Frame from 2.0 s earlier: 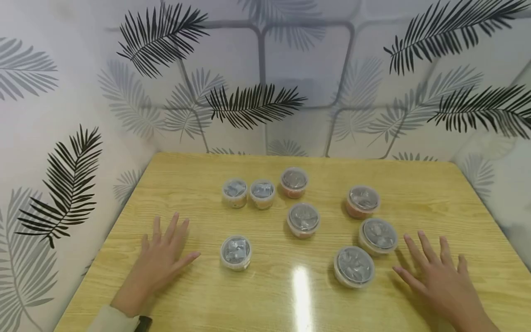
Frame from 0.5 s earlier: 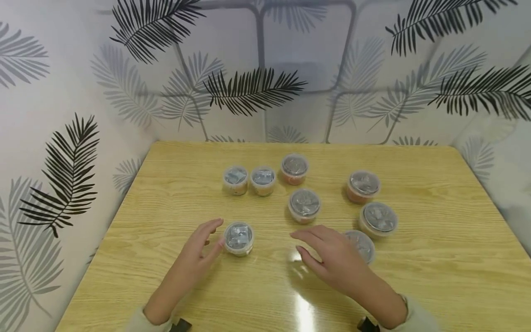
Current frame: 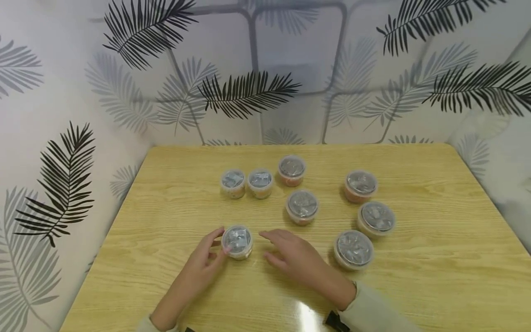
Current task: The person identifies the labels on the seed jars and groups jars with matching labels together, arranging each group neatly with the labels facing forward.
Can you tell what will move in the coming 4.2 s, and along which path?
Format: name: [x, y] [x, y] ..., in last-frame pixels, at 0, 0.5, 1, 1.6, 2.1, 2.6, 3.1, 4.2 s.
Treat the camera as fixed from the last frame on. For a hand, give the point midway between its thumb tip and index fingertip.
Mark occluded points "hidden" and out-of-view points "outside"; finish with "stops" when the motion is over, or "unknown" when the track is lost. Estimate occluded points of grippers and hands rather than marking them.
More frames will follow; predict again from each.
small yellow-label seed jar: [237, 243] [240, 242] [243, 241] [242, 234] [244, 230] [243, 231] [243, 233] [237, 240]
left hand: [232, 232] [237, 233] [240, 232] [238, 227] [238, 221] [239, 222] [240, 223] [244, 228]
right hand: [262, 238] [253, 236] [253, 234] [252, 228] [253, 220] [256, 221] [253, 224] [250, 231]

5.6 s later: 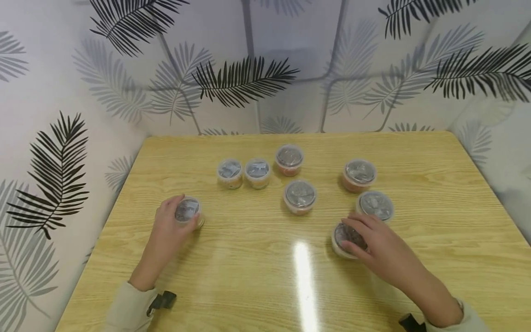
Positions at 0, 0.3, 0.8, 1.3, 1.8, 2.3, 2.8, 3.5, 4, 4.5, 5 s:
small yellow-label seed jar: [189, 213] [173, 210] [149, 205] [143, 202] stops
large cream-label seed jar: [349, 240] [349, 240] [349, 240] [349, 240] [349, 240] [350, 239] [333, 237] [289, 245] [287, 241] stops
left hand: [200, 202] [184, 199] [161, 195] [154, 191] [154, 192] [154, 188] [220, 206] [278, 226] [275, 223] [269, 221] [272, 219]

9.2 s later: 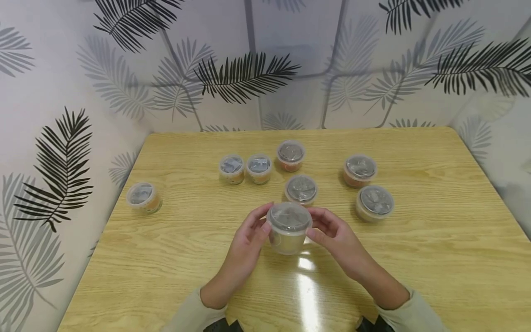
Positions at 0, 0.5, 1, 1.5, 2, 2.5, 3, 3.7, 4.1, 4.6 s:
large cream-label seed jar: [289, 228] [291, 231] [292, 233] [291, 228] [291, 230] [293, 230] [298, 226] [380, 203] [438, 197] [443, 196]
left hand: [272, 210] [280, 215] [279, 213] [275, 213] [281, 216] [282, 217] [285, 214] [279, 183] [297, 178] [301, 178]
right hand: [304, 216] [298, 219] [299, 219] [303, 216] [299, 218] [298, 219] [303, 217] [380, 196] [429, 190] [438, 191]

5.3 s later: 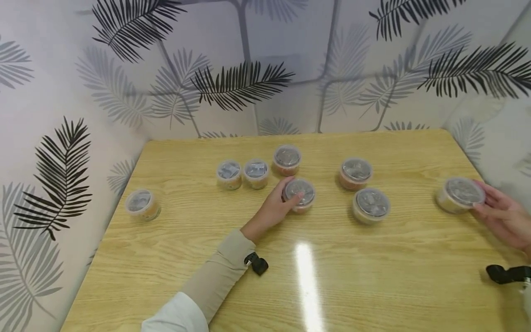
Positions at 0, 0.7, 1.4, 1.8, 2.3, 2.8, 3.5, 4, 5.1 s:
red-label seed jar: [299, 196] [296, 196] [294, 204] [296, 213] [301, 215] [298, 212] [295, 218] stops
left hand: [297, 183] [295, 182] [294, 190] [294, 199] [292, 202] [286, 202] [286, 205] [289, 207] [279, 209]

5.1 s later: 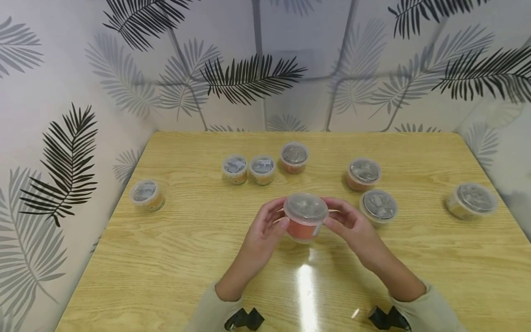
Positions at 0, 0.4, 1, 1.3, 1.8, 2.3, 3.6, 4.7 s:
red-label seed jar: [304, 218] [302, 218] [303, 224] [303, 224] [303, 220] [301, 219] [302, 222] [303, 194]
left hand: [287, 207] [285, 207] [295, 210] [293, 210] [285, 206] [285, 206] [286, 205] [293, 188]
right hand: [319, 208] [315, 209] [307, 214] [308, 213] [316, 210] [316, 209] [312, 211] [305, 185]

